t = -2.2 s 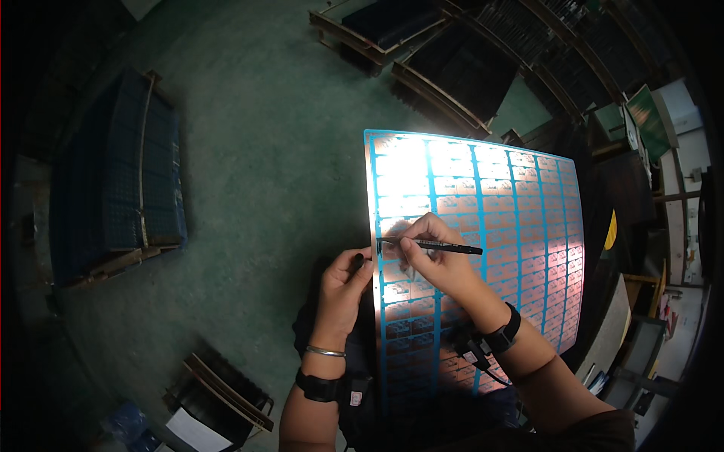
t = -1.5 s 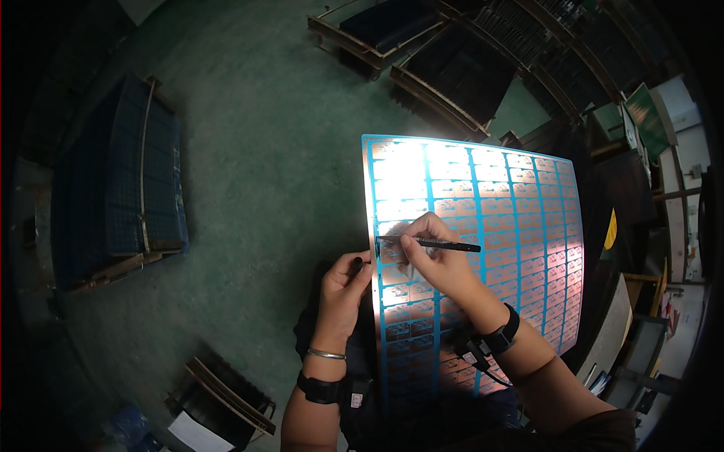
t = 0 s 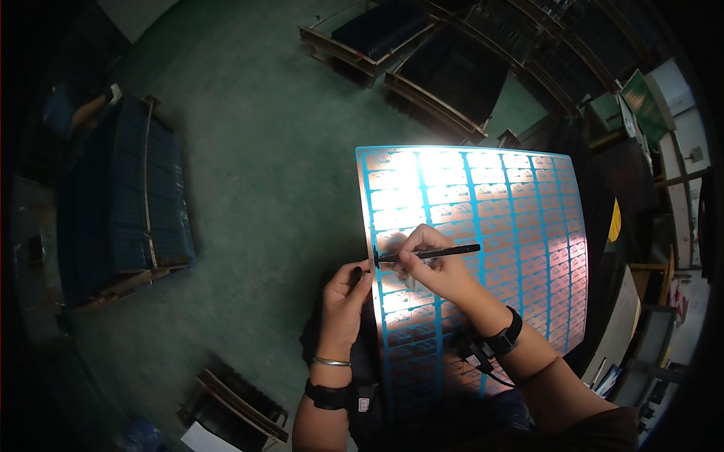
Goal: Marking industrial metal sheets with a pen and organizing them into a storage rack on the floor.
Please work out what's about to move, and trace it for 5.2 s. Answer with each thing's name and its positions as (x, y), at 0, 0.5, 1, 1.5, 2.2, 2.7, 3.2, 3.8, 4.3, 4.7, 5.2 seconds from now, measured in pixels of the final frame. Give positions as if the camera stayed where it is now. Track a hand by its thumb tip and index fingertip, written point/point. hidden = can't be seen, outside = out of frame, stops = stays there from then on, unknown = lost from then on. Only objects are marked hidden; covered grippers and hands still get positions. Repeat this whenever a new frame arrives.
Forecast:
copper sheet with blue grid: (481, 267) (480, 261) (481, 260) (485, 274) (515, 277) (520, 354) (545, 348) (524, 356) (486, 366) (459, 351) (455, 334)
black marker pen: (433, 253) (367, 243) (361, 285) (603, 255) (629, 243) (647, 245) (663, 252) (664, 259) (652, 214) (658, 213) (663, 209)
left hand: (368, 275)/(371, 264) (365, 276)/(368, 267) (359, 281)/(360, 268) (388, 332)/(396, 317) (304, 389)/(311, 387) outside outside (228, 442)/(234, 445) (165, 417)/(172, 421) (153, 390)/(155, 378) (150, 382)/(156, 372)
right hand: (400, 257)/(406, 257) (351, 269)/(368, 265) (352, 289)/(356, 284) (601, 247)/(592, 259) (629, 242)/(625, 233) (649, 231)/(639, 227) (659, 245)/(651, 247) (659, 251)/(652, 256) (648, 204)/(633, 200) (652, 209)/(640, 207) (654, 212)/(645, 214)

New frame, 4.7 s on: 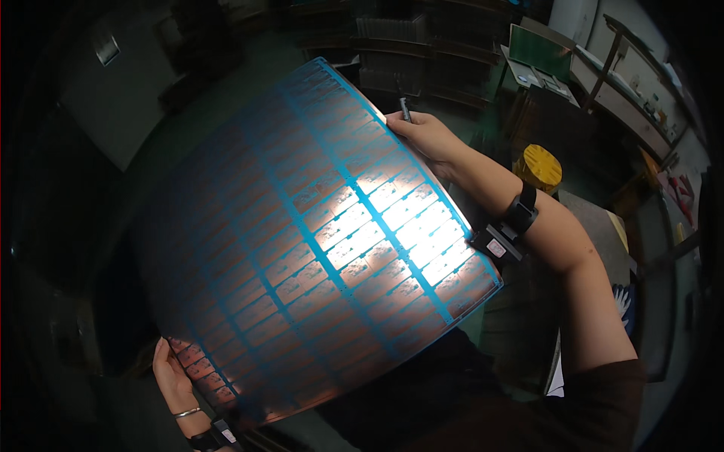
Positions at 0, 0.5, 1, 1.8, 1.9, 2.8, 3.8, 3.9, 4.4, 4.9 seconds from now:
copper sheet with blue grid: (288, 249) (291, 245) (295, 245) (267, 228) (265, 229) (254, 245) (204, 150) (209, 139) (271, 155) (276, 158)
black marker pen: (406, 114) (398, 110) (397, 109) (412, 139) (411, 142) (430, 133) (369, 166) (359, 182) (477, 163) (478, 165)
left hand: (163, 340)/(166, 333) (163, 342)/(168, 336) (163, 343)/(166, 334) (163, 347)/(172, 347) (164, 348)/(173, 348) (122, 353)/(116, 338) (182, 302)/(193, 267) (195, 296)/(198, 269) (202, 284)/(200, 260) (198, 282)/(207, 259)
right hand: (387, 118)/(382, 127) (379, 120)/(375, 127) (379, 117)/(375, 124) (385, 147)/(379, 151) (387, 149)/(382, 154) (411, 121)/(405, 119) (346, 154)/(331, 152) (338, 170)/(324, 167) (468, 142)/(453, 142) (470, 147)/(454, 143)

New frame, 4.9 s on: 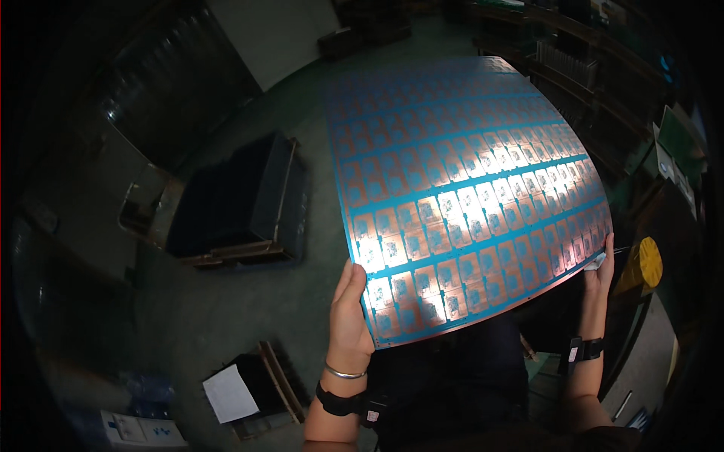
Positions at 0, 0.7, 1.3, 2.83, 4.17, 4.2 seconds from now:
copper sheet with blue grid: (464, 175) (452, 183) (452, 184) (451, 188) (435, 139) (436, 146)
black marker pen: (609, 253) (598, 253) (598, 255) (610, 253) (576, 254) (581, 254)
left hand: (359, 265)/(374, 246) (352, 271)/(369, 261) (326, 275)/(348, 273) (280, 289)/(295, 300) (372, 271)/(360, 251) (371, 272)/(361, 254)
right hand: (610, 233)/(600, 223) (601, 233)/(591, 224) (602, 233)/(591, 225) (592, 252)/(572, 261) (586, 225)/(571, 214) (589, 226)/(574, 215)

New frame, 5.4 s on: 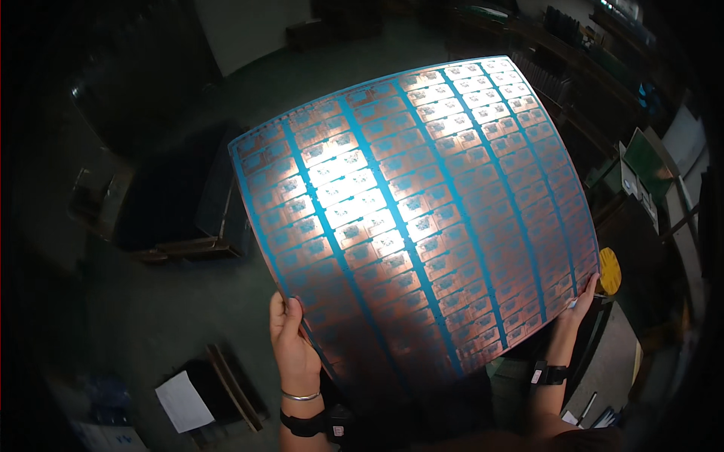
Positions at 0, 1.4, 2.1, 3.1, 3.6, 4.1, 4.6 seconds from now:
copper sheet with blue grid: (424, 220) (408, 239) (387, 228) (387, 224) (374, 219) (378, 215) (388, 218)
black marker pen: hidden (590, 286) (588, 283) (568, 295) stops
left hand: (293, 301)/(295, 286) (243, 310)/(243, 299) (233, 318)/(234, 303) (219, 323)/(232, 327) (218, 332)/(234, 334) (213, 330)/(237, 337) (220, 330)/(238, 339)
right hand: (597, 274)/(586, 262) (584, 268)/(573, 265) (575, 270)/(565, 276) (551, 293)/(548, 303) stops

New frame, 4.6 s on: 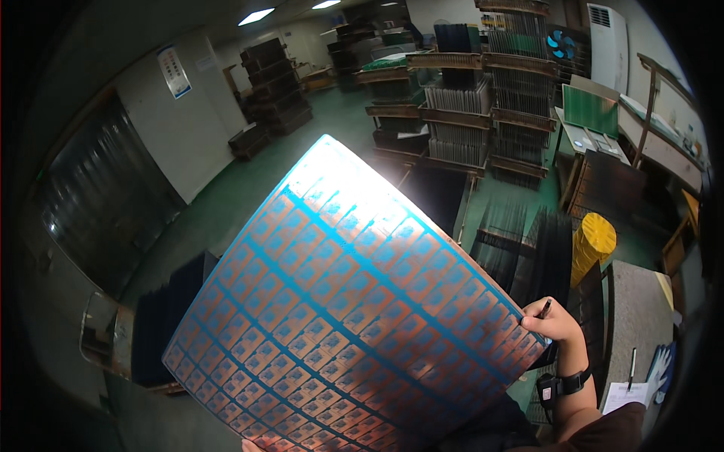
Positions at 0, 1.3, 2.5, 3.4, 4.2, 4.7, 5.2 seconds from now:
copper sheet with blue grid: (339, 322) (379, 337) (474, 320) (629, 227) (549, 278) stops
black marker pen: (543, 313) (534, 294) hidden hidden (570, 295) (559, 293) (561, 293)
left hand: (243, 441)/(261, 446) (248, 433)/(270, 450) (316, 362)/(329, 377) (469, 328)/(475, 326) (492, 338)/(502, 327) stops
right hand: (522, 323)/(526, 330) (516, 302)/(527, 316) (615, 310)/(603, 296) (701, 273)/(701, 254) (563, 294)/(564, 281) (553, 295)/(554, 283) (555, 296)/(556, 283)

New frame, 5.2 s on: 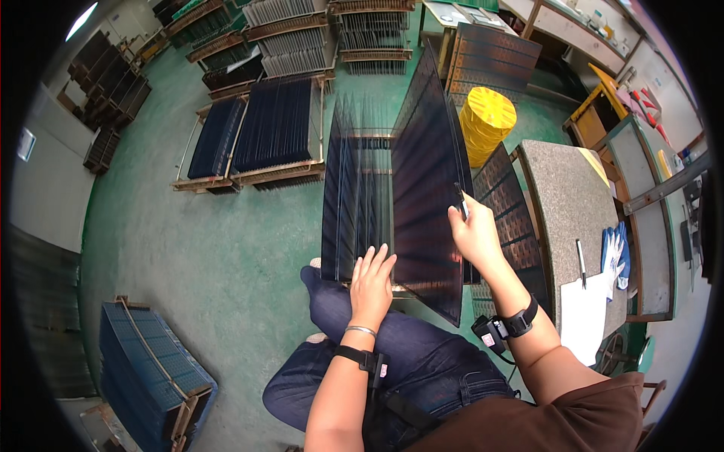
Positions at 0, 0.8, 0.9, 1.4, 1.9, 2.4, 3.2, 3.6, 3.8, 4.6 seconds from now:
copper sheet with blue grid: (430, 192) (433, 191) (433, 187) (414, 194) (411, 198) hidden hidden hidden hidden hidden
copper sheet with blue grid: hidden hidden hidden (374, 200) (336, 177) (251, 207) (276, 227) (256, 246) (254, 259) (284, 251)
black marker pen: (462, 203) (465, 199) (462, 190) (414, 197) (458, 218) (471, 215) (468, 203) (466, 196) (453, 203) (461, 194)
left hand: (388, 273)/(394, 257) (400, 274)/(394, 269) (405, 277)/(396, 273) (401, 275)/(394, 277) (259, 285)/(273, 289) (157, 414)/(162, 408) (236, 418)/(199, 398) (234, 427)/(203, 412) (230, 426)/(204, 415) (225, 425)/(224, 414)
right hand: (454, 210)/(450, 191) (455, 202)/(462, 161) (454, 198)/(461, 156) (424, 210)/(418, 181) (453, 225)/(449, 203) (469, 185)/(444, 193) (462, 190)/(442, 186) (446, 197)/(427, 189) (439, 206)/(415, 190) (432, 206)/(403, 185)

